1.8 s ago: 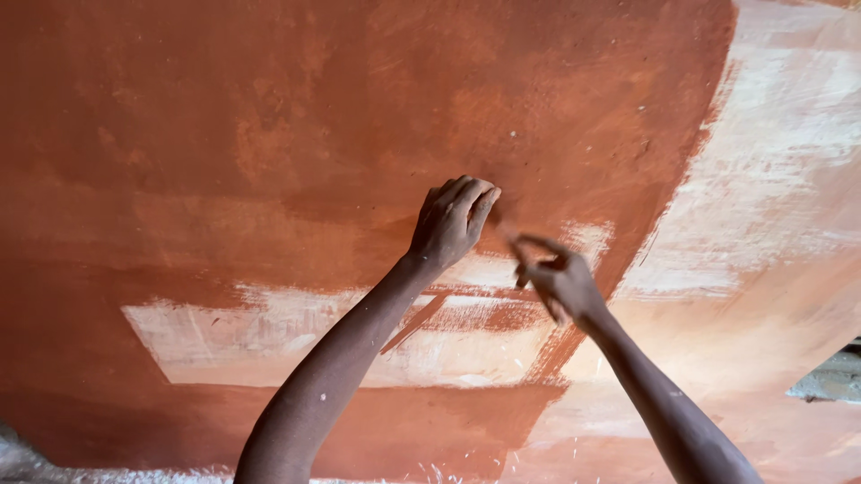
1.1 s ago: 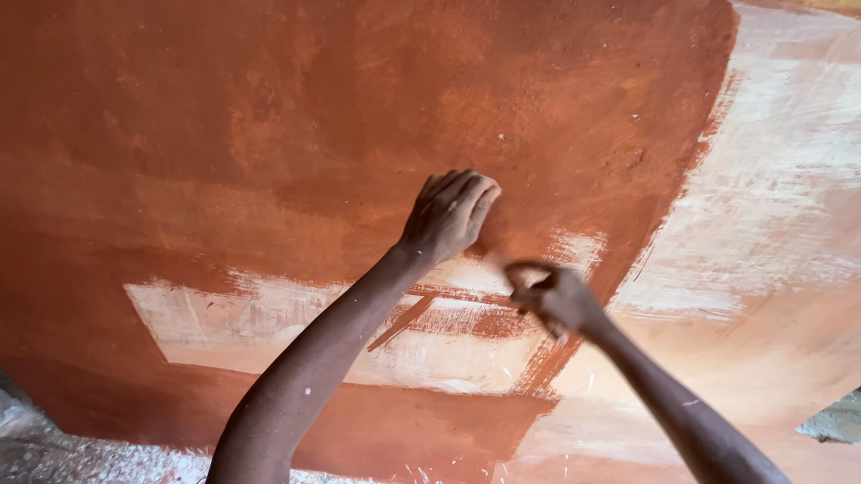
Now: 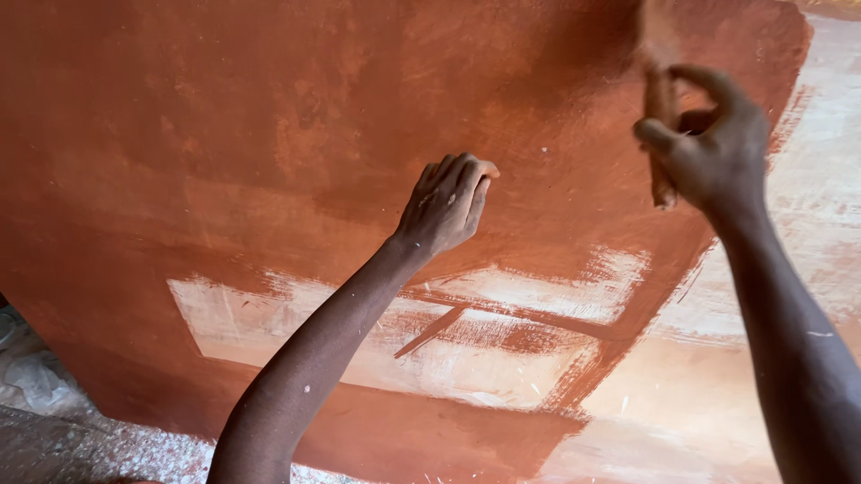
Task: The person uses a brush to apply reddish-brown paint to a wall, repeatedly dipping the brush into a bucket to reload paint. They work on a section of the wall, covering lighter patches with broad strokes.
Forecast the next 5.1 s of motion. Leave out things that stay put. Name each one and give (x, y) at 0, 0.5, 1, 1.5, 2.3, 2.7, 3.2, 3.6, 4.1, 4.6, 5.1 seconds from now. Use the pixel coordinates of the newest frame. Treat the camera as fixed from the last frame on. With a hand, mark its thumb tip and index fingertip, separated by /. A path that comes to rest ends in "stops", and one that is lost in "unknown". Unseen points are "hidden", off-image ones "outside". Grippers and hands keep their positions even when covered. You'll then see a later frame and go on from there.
wide paintbrush: (655, 74) (549, 199) (520, 211) (558, 246) (592, 308) (657, 316) (668, 322) (626, 332) (649, 300) (670, 309) (691, 301)
left hand: (484, 180)/(488, 172) (487, 181)/(491, 174) (492, 179)/(495, 169) (496, 224)/(499, 217) (546, 332)/(532, 317) (560, 344)/(544, 328) (540, 309)/(546, 271) (529, 262)/(570, 224) (529, 267)/(573, 228) (518, 264)/(571, 228) (523, 269)/(564, 228)
right hand: (637, 126)/(659, 76) (560, 211)/(558, 202) (525, 248)/(534, 210) (552, 276)/(570, 248) (580, 343)/(596, 323) (625, 349)/(657, 336) (662, 350)/(674, 324) (628, 365)/(635, 335) (611, 333)/(634, 317) (651, 333)/(677, 319) (685, 328)/(693, 304)

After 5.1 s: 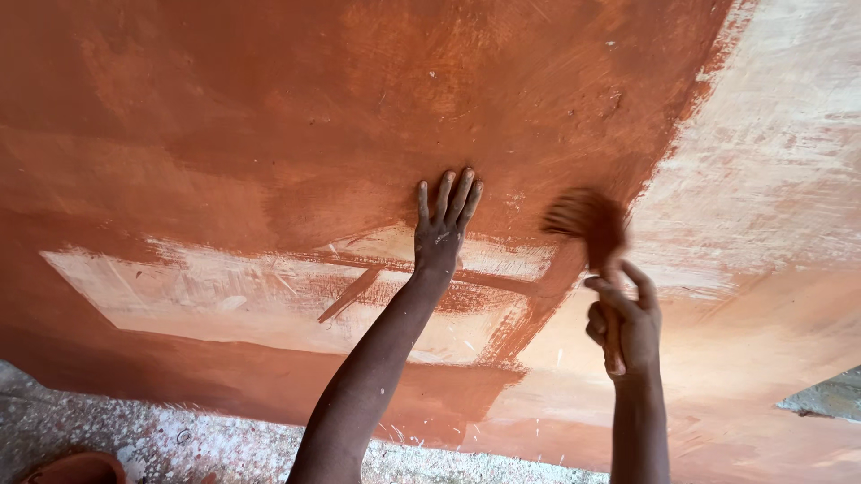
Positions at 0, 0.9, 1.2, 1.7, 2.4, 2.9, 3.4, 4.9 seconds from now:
wide paintbrush: (607, 266) (589, 267) (527, 293) (552, 307) (538, 273) (481, 275) (446, 272) (489, 279)
left hand: (440, 233)/(478, 186) (446, 236)/(478, 185) (436, 231)/(479, 185) (436, 228)/(487, 188) (380, 209)/(401, 166) (411, 198)/(428, 163) (416, 207)/(432, 163) (444, 287)/(436, 279)
right hand: (597, 297)/(610, 269) (559, 299)/(595, 285) (528, 326)/(539, 290) (566, 334)/(567, 298) (540, 295)/(543, 261) (492, 303)/(496, 271) (449, 297)/(460, 264) (482, 297)/(502, 282)

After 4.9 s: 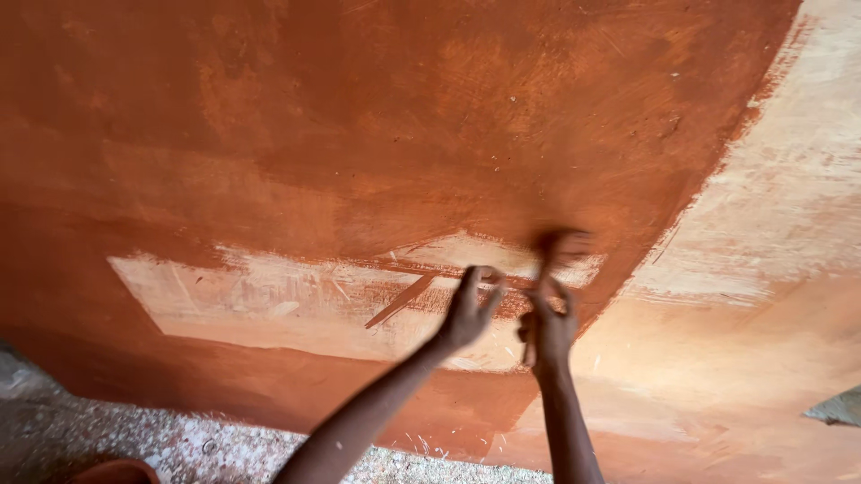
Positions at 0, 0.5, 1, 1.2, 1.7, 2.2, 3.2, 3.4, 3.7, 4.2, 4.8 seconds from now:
wide paintbrush: (543, 278) (503, 276) (520, 271) (532, 269) (572, 275) (542, 274) (510, 235) (459, 233) (472, 232) (345, 208) (274, 257)
left hand: (503, 286)/(493, 278) (504, 300)/(506, 281) (524, 300)/(515, 264) (511, 296)/(514, 274) (569, 307)/(568, 286) (554, 295)/(541, 267) (509, 264)/(500, 217) (480, 268)/(459, 227) (485, 266)/(495, 227) (362, 249)/(350, 206) (307, 298)/(285, 259)
right hand: (539, 295)/(555, 281) (511, 304)/(504, 281) (534, 297)/(526, 275) (510, 293)/(523, 270) (569, 303)/(570, 287) (576, 313)/(562, 278) (504, 256)/(514, 228) (478, 270)/(477, 235) (490, 263)/(485, 234) (336, 236)/(356, 213) (358, 207)/(377, 191)

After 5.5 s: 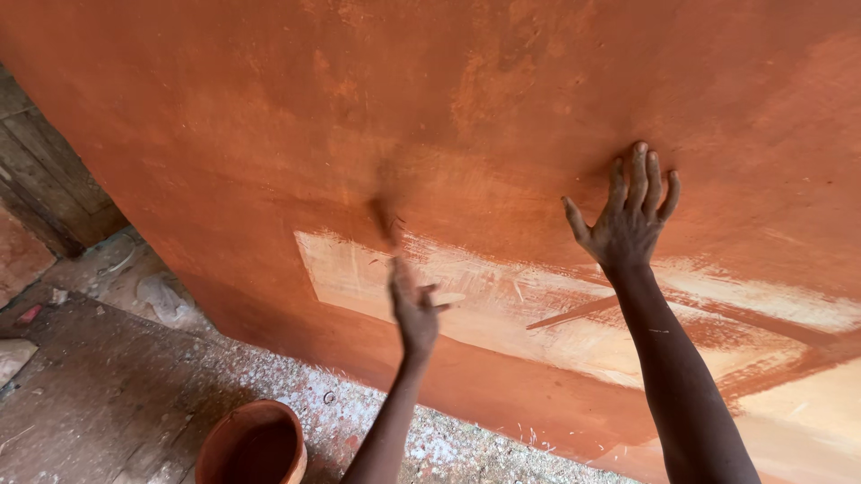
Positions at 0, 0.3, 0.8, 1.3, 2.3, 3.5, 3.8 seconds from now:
wide paintbrush: (398, 253) (495, 259) (407, 239) (502, 259) (408, 247) (501, 309) (563, 361)
left hand: (432, 291)/(407, 255) (492, 305)/(485, 258) (409, 271)/(399, 237) (489, 304)/(488, 261) (412, 293)/(404, 265) (466, 345)/(473, 317) (477, 339)/(484, 312)
right hand: (571, 197)/(619, 160) (575, 195)/(613, 162) (567, 197)/(616, 165) (563, 201)/(615, 165) (503, 281)/(519, 265) (478, 336)/(464, 331) (542, 362)/(526, 358)

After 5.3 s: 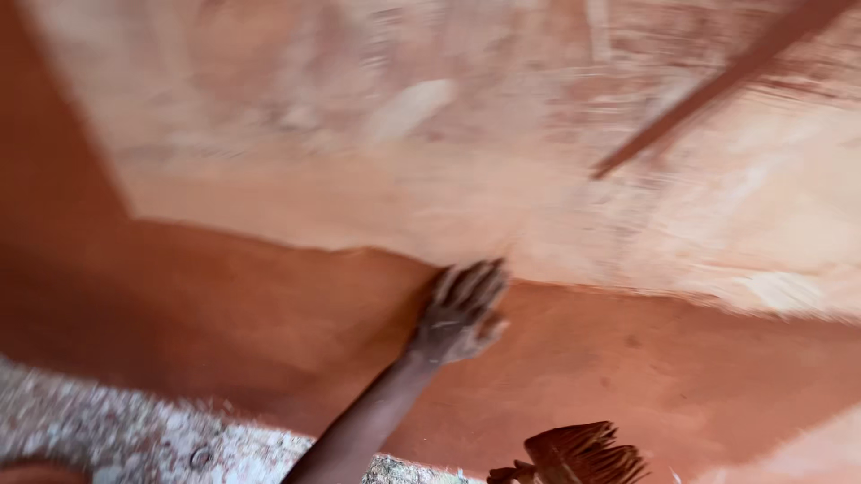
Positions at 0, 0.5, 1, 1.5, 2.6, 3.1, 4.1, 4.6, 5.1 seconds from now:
wide paintbrush: (565, 467) (542, 327) (524, 336) (415, 313) (541, 370) (437, 318) (512, 350) (398, 314) (458, 327)
left hand: (503, 321)/(502, 273) (487, 389)/(511, 360) (505, 371)/(538, 356) (430, 341)/(434, 315) (514, 378)/(523, 374) (436, 329)/(450, 319) (503, 376)/(507, 368) (402, 323)/(409, 316) (457, 339)/(459, 327)
right hand: (524, 379)/(519, 371) (527, 379)/(519, 370) (533, 391)/(522, 373) (575, 310)/(604, 271) (610, 289)/(613, 281) (569, 275)/(591, 241) (571, 263)/(608, 219) (572, 265)/(613, 220) (583, 265)/(614, 223)

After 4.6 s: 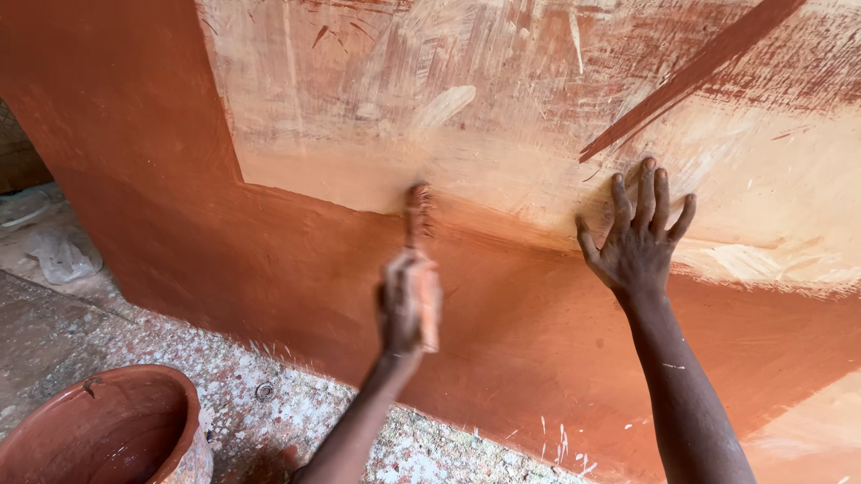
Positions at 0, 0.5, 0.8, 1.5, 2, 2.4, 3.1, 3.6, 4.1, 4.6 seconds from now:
wide paintbrush: (420, 255) (470, 262) (410, 251) (381, 234) (472, 257) (451, 253) (380, 244) (494, 283) (425, 254) (516, 285)
left hand: (423, 263)/(429, 259) (470, 274)/(470, 261) (419, 263)/(416, 251) (392, 246)/(385, 237) (462, 268)/(461, 252) (449, 259)/(461, 251) (403, 260)/(391, 251) (498, 308)/(499, 290) (432, 270)/(426, 258) (503, 296)/(505, 285)
right hand: (582, 221)/(617, 174) (591, 219)/(618, 177) (592, 221)/(619, 176) (597, 231)/(625, 174) (613, 231)/(624, 177) (606, 240)/(625, 179) (605, 239)/(618, 179) (726, 177)/(780, 154) (597, 235)/(602, 208) (604, 240)/(611, 197)

